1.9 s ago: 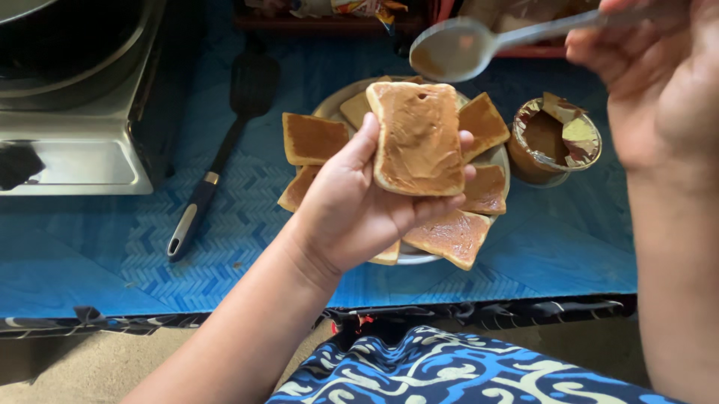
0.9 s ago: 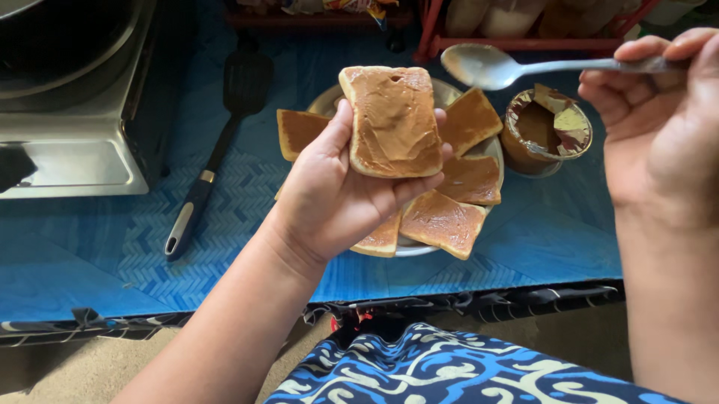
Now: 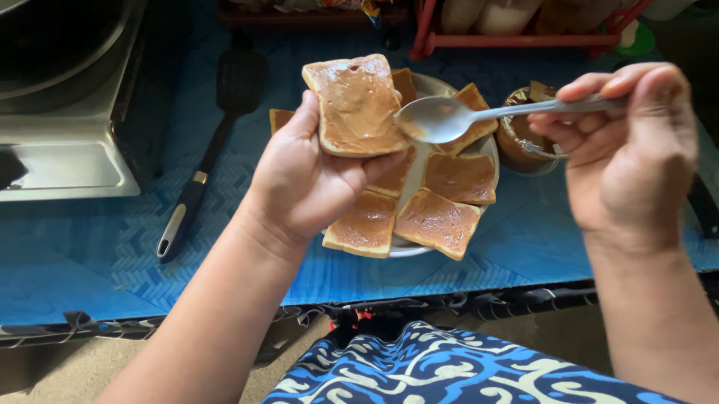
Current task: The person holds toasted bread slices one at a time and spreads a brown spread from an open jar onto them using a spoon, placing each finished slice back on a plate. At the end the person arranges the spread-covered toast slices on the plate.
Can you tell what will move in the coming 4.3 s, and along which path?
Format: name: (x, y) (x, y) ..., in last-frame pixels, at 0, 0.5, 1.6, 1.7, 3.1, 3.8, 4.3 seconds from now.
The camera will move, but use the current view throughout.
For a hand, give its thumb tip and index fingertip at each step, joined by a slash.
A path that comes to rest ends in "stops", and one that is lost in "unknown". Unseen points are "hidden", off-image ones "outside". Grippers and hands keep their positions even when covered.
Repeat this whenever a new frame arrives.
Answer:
metal spoon: (511, 111) (520, 109) (479, 116) (467, 125) (597, 162) (591, 159) (591, 159)
toast slice with brown spread: (356, 105) (349, 97) (347, 92) (353, 94) (292, 75) (325, 63) (323, 85)
left hand: (308, 88)/(369, 75) (301, 82)/(357, 64) (302, 79)/(357, 58) (304, 79)/(359, 57) (242, 71)/(289, 42) (287, 36)/(325, 42) (302, 54)/(321, 66)
right hand: (663, 84)/(614, 111) (684, 91)/(628, 114) (647, 126)/(586, 149) (630, 137)/(570, 158) (670, 184)/(650, 190) (706, 160)/(676, 160) (540, 203)/(516, 210)

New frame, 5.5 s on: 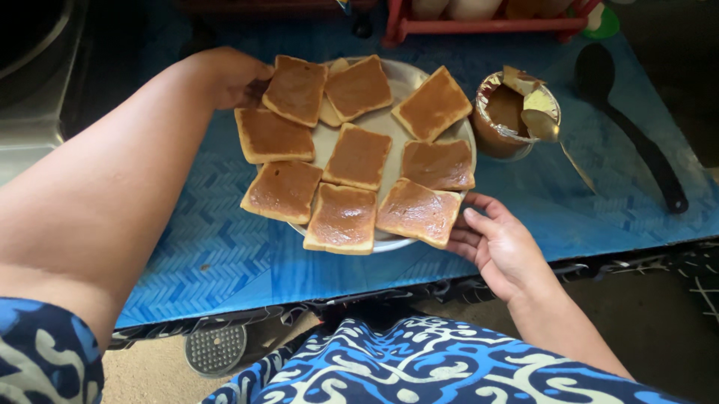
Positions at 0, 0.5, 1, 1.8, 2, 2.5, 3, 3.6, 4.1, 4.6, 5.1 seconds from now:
toast slice with brown spread: (295, 90) (256, 63) (221, 118) (205, 137) (225, 116) (240, 161) (219, 95) (257, 94) (235, 108) (233, 147) (247, 150)
round plate of toast slices: (368, 155) (361, 115) (337, 118) (334, 128) (361, 120) (352, 173) (370, 110) (356, 169) (362, 138) (354, 153) (352, 162)
left hand: (272, 68)/(279, 74) (213, 54)/(236, 54) (180, 138)/(198, 117) (165, 158)/(182, 137) (180, 144)/(196, 121) (215, 175)/(224, 156) (183, 116)/(201, 93) (228, 94)/(250, 75) (207, 132)/(225, 106) (205, 175)/(217, 145) (216, 168)/(232, 144)
right hand: (471, 209)/(460, 200) (504, 138)/(486, 126) (498, 69)/(478, 67) (513, 69)/(497, 64) (549, 73)/(530, 65) (495, 128)/(480, 122) (555, 77)/(536, 68) (521, 199)/(500, 192) (516, 113)/(497, 112) (502, 100)/(480, 104) (530, 117)/(480, 134)

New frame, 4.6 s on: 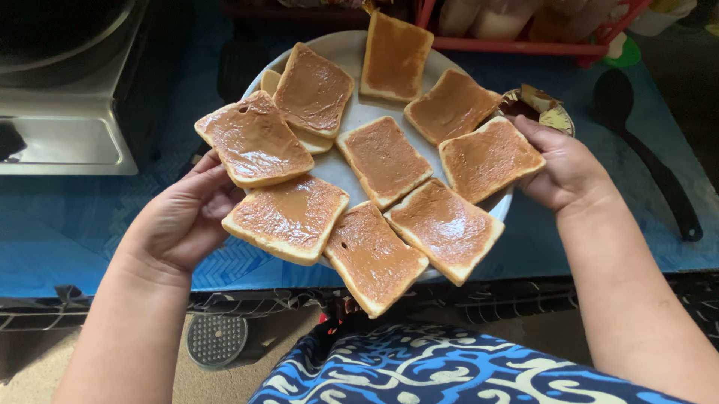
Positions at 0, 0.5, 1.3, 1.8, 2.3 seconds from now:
toast slice with brown spread: (254, 139) (268, 143) (274, 145) (279, 165) (274, 153)
round plate of toast slices: (376, 155) (374, 162) (378, 171) (375, 182) (374, 172)
left hand: (228, 163)/(242, 136) (238, 157)/(255, 136) (212, 134)/(263, 143) (221, 154)/(268, 166) (210, 137)/(264, 153)
right hand: (524, 117)/(500, 119) (551, 136)/(498, 148) (554, 149)/(499, 164) (535, 154)/(486, 166) (550, 147)/(495, 158)

